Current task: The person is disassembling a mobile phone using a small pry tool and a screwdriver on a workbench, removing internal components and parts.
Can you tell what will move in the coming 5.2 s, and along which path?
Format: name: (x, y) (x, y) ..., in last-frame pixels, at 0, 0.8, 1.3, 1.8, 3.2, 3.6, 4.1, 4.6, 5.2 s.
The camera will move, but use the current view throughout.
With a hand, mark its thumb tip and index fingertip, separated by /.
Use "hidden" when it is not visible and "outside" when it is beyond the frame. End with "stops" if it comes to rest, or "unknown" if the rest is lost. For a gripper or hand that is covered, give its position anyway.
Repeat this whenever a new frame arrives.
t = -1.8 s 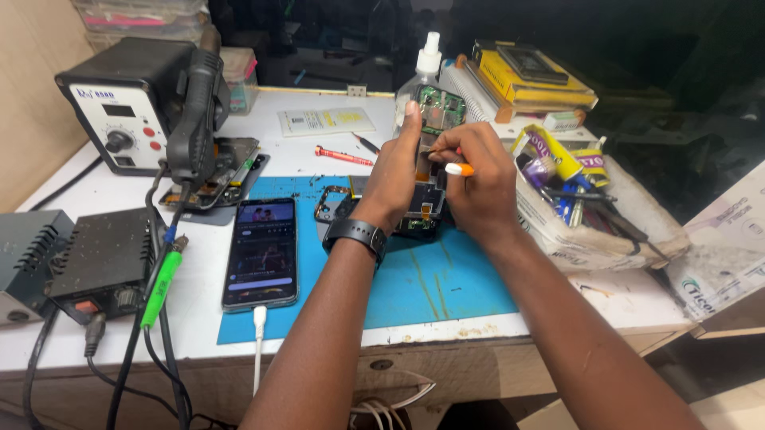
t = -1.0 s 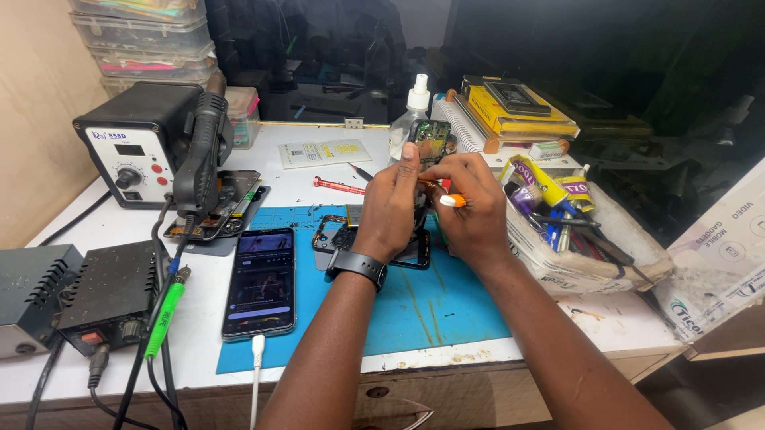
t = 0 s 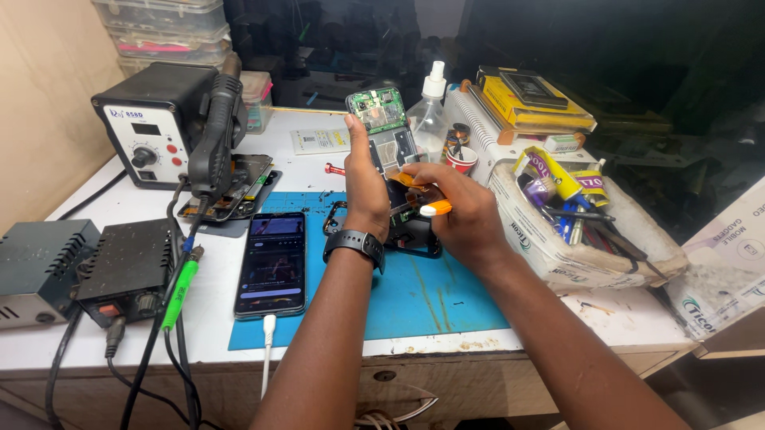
opened smartphone with exposed green circuit board: (391, 153) (370, 151) (383, 158) (447, 162) (389, 149) (392, 150) (391, 151) (393, 150) (387, 148)
orange utility knife with white end: (436, 208) (431, 219) (496, 165) (515, 152) (434, 179) (437, 181) (438, 174) (442, 170) (435, 178)
left hand: (345, 118)/(395, 117) (382, 152)/(387, 122) (390, 168)/(419, 152) (447, 183)/(452, 148) (372, 159)/(388, 143) (372, 158)/(384, 152) (378, 159)/(399, 143) (393, 171)/(399, 146) (379, 169)/(390, 134)
right hand: (446, 201)/(421, 176) (410, 202)/(400, 188) (454, 152)/(460, 140) (471, 151)/(469, 168) (423, 191)/(415, 165) (431, 192)/(422, 167) (429, 187)/(422, 162) (435, 178)/(426, 158) (427, 192)/(417, 164)

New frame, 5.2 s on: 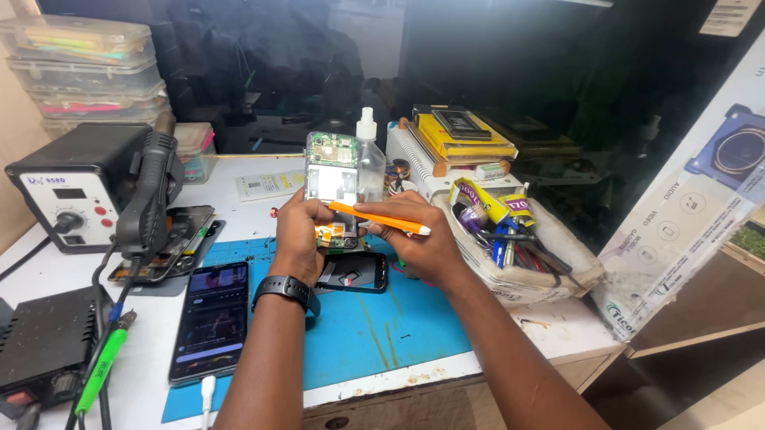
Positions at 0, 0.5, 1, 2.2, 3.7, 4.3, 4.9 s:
opened smartphone with exposed green circuit board: (333, 192) (333, 191) (329, 189) (365, 199) (352, 192) stops
left hand: (326, 213)/(335, 178) (327, 213)/(334, 176) (323, 213)/(331, 179) (333, 173)/(374, 187) (308, 175)/(360, 182) (319, 179)/(364, 190) (320, 179)/(364, 187)
right hand: (373, 231)/(359, 207) (372, 232)/(357, 209) (379, 231)/(359, 208) (363, 234)/(374, 201) (367, 232)/(367, 227) (371, 229)/(370, 223) (371, 224)/(370, 218)

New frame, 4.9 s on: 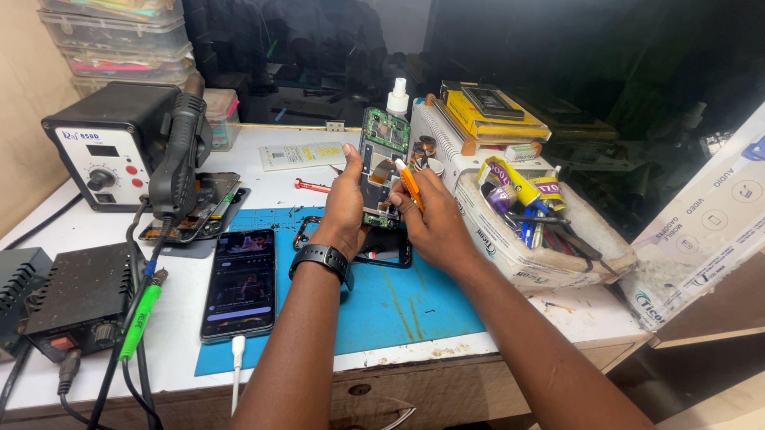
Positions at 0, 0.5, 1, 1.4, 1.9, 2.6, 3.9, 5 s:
opened smartphone with exposed green circuit board: (381, 167) (382, 169) (343, 149) (341, 148) (363, 178) (395, 192) (400, 193) (404, 195)
orange utility knife with white end: (409, 182) (415, 181) (441, 159) (481, 157) (478, 155) (483, 161) (496, 156) (502, 160)
left hand: (347, 146)/(390, 159) (343, 142)/(393, 152) (314, 137)/(355, 136) (348, 133)/(346, 138) (392, 172)/(336, 140) (416, 203)/(364, 137) (421, 206)/(372, 136) (424, 202)/(382, 135)
right hand: (397, 195)/(396, 189) (394, 192)/(396, 187) (435, 164)/(418, 174) (494, 145)/(469, 154) (475, 142)/(459, 128) (476, 157)/(448, 146) (501, 151)/(460, 149) (501, 154)/(462, 153)

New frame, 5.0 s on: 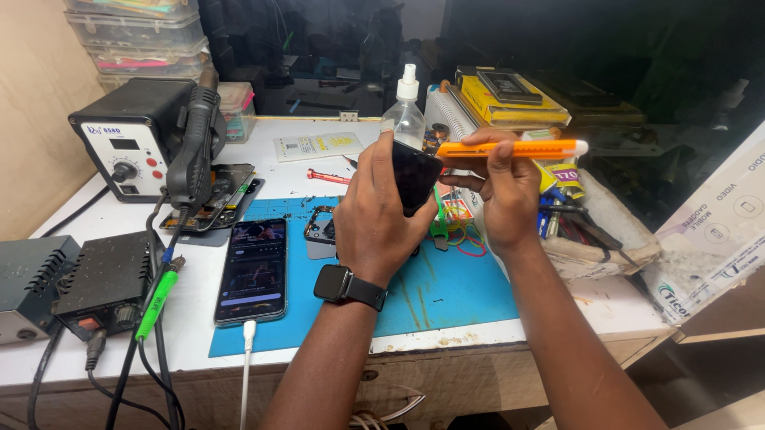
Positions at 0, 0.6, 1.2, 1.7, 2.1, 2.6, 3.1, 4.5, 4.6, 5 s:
opened smartphone with exposed green circuit board: (411, 186) (423, 185) (421, 191) (414, 189) (408, 189) (403, 198) (401, 200) (394, 199) stops
orange utility knife with white end: (510, 149) (528, 155) (521, 136) (506, 125) (500, 125) (496, 132) (488, 129) (498, 187) (497, 187) (489, 138)
left hand: (432, 194)/(387, 127) (442, 195)/(405, 132) (444, 200)/(412, 143) (434, 193)/(413, 147) (432, 190)/(405, 148) (424, 194)/(398, 167) (420, 196)/(396, 172) (419, 193)/(377, 168) stops
right hand: (508, 143)/(470, 143) (524, 150)/(484, 145) (528, 125)/(478, 135) (512, 111)/(458, 131) (505, 112)/(454, 132) (501, 121)/(448, 142) (495, 115)/(443, 140) (474, 193)/(444, 171) (471, 195)/(442, 174) (480, 137)/(437, 153)

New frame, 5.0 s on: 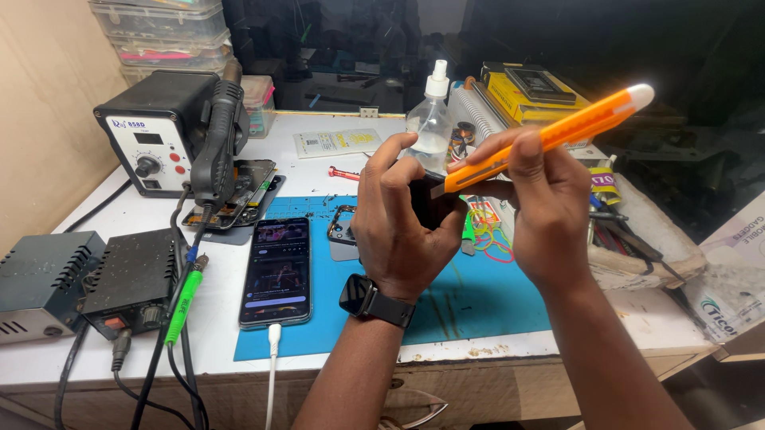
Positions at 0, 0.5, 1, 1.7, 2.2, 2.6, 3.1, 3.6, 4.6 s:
orange utility knife with white end: (544, 140) (554, 176) (545, 192) (533, 122) (535, 122) (547, 149) (547, 172) (552, 174) (526, 124)
left hand: (450, 194)/(418, 166) (454, 190)/(415, 164) (453, 192)/(413, 165) (448, 192)/(424, 163) (453, 197)/(435, 165) (458, 191)/(429, 161) (460, 191)/(417, 163) (459, 188)/(410, 159) (450, 191)/(427, 161)
right hand: (537, 138)/(481, 154) (535, 184)/(489, 169) (512, 193)/(477, 173) (536, 113)/(476, 137) (538, 109)/(479, 135) (532, 147)/(484, 151) (528, 170)/(485, 162) (537, 175)/(490, 163) (526, 111)/(470, 137)

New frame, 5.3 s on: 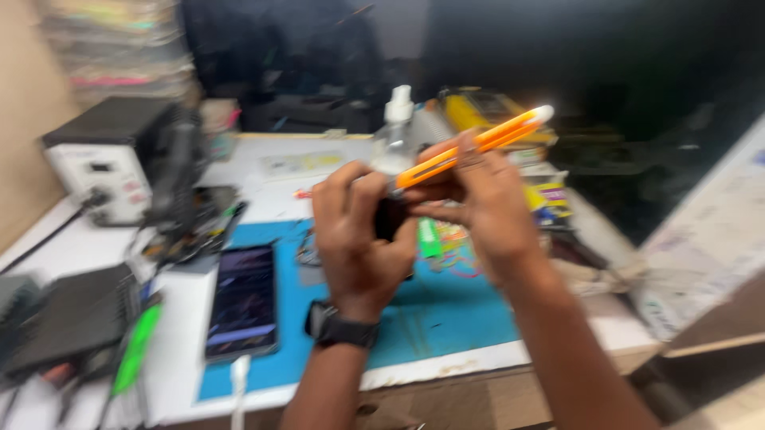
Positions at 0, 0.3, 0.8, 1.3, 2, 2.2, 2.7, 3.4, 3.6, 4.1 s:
orange utility knife with white end: (473, 147) (483, 151) (512, 193) (514, 225) (498, 195) (493, 188) (485, 186) (482, 197) (482, 191) (489, 205)
left hand: (403, 210)/(383, 185) (403, 209)/(382, 187) (407, 206)/(393, 181) (410, 202)/(391, 174) (413, 206)/(391, 182) (418, 207)/(391, 183) (418, 220)/(397, 190) (409, 188)/(395, 188) stops
right hand: (467, 135)/(422, 159) (488, 140)/(435, 156) (494, 192)/(460, 183) (497, 225)/(464, 192) (491, 190)/(448, 193) (495, 181)/(446, 188) (490, 177)/(441, 187) (471, 194)/(433, 204) (471, 188)/(430, 201) (481, 198)/(442, 202)

